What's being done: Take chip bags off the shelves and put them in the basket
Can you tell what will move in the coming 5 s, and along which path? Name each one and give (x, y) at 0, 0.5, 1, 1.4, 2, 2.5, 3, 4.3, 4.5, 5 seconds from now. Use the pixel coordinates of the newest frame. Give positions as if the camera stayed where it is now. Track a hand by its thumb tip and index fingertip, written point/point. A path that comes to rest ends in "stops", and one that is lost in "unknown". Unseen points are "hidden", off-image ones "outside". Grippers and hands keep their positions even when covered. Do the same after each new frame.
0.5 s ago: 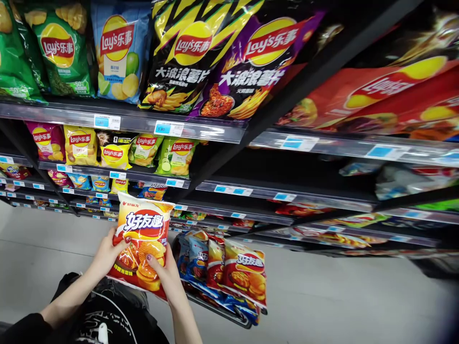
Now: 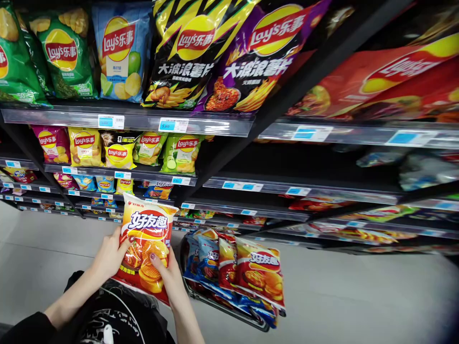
red and cream Orion chip bag: (146, 247) (145, 250) (147, 252) (149, 254) (145, 259) (146, 263) (146, 259) (144, 238) (128, 240) (136, 252)
left hand: (129, 236)/(130, 230) (129, 236)/(130, 233) (131, 240)/(132, 235) (133, 242)/(133, 236) (135, 248)/(138, 245) (136, 253)/(138, 247) (132, 253)/(134, 242) (149, 278)/(143, 239) (121, 249)/(124, 242) (117, 243)/(131, 251)
right hand: (152, 252)/(157, 241) (151, 252)/(156, 241) (154, 257)/(159, 245) (156, 261)/(162, 248) (156, 263)/(160, 249) (156, 267)/(160, 252) (155, 270)/(160, 252) (142, 271)/(158, 242) (142, 291)/(133, 268) (166, 272)/(158, 254)

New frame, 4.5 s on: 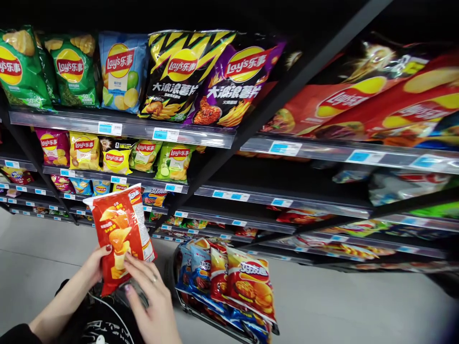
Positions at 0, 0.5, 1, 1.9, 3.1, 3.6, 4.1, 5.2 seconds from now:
red and cream Orion chip bag: (120, 237) (128, 249) (129, 248) (128, 248) (145, 261) (134, 248) (132, 249) (116, 253)
left hand: (113, 246)/(116, 240) (110, 239)/(123, 248) (122, 253)/(117, 235) (124, 246)/(122, 236) (123, 286)/(123, 246) (128, 240)/(129, 238) (127, 239)/(128, 241) (103, 248)/(101, 240)
right hand: (131, 283)/(124, 261) (155, 267)/(149, 253) (153, 264)/(148, 254) (144, 264)/(141, 253) (137, 302)/(150, 255) (144, 248)/(145, 237) (142, 247)/(143, 240) (144, 277)/(150, 251)

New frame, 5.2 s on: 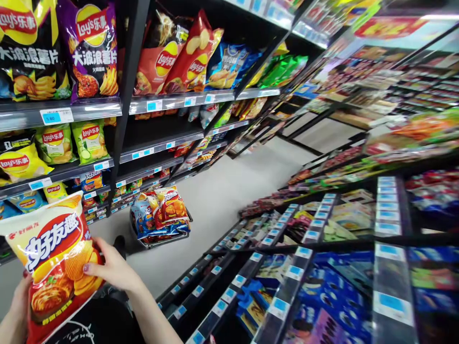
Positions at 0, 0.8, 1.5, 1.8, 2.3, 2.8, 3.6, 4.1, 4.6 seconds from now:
red and cream Orion chip bag: (56, 268) (81, 250) (79, 255) (78, 254) (76, 251) (66, 243) (69, 255) (66, 259) (68, 260)
left hand: (42, 273)/(43, 265) (71, 259)/(70, 244) (68, 258)/(72, 250) (67, 259)/(71, 249) (64, 272)/(64, 249) (65, 278)/(63, 247) (42, 263)/(55, 250) (55, 299)/(63, 244) unknown
right hand: (81, 271)/(85, 242) (92, 259)/(94, 241) (91, 255)/(93, 246) (91, 256)/(94, 245) (91, 270)/(96, 241) (71, 280)/(83, 240) (100, 248)/(95, 250) (97, 249)/(95, 254) (99, 252)/(96, 257)

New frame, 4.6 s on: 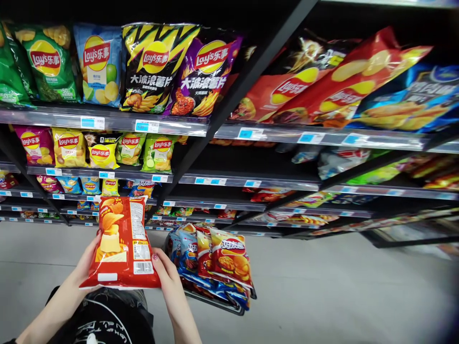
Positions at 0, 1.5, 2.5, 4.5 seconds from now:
red and cream Orion chip bag: (122, 243) (120, 245) (132, 250) (266, 272)
right hand: (152, 253)/(145, 256) (148, 262)/(142, 251) (139, 254)/(142, 239) unknown

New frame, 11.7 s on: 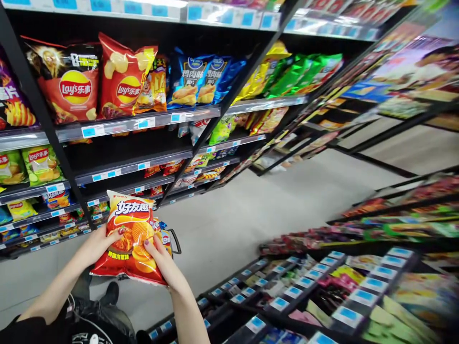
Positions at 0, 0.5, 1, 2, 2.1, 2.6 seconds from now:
red and cream Orion chip bag: (132, 239) (140, 236) (138, 240) (128, 255) stops
left hand: (122, 230)/(122, 224) (108, 224)/(117, 221) (120, 235)/(122, 226) (122, 237)/(123, 231) (123, 238)/(123, 232) (124, 241)/(122, 231)
right hand: (145, 238)/(141, 230) (158, 244)/(143, 237) unknown

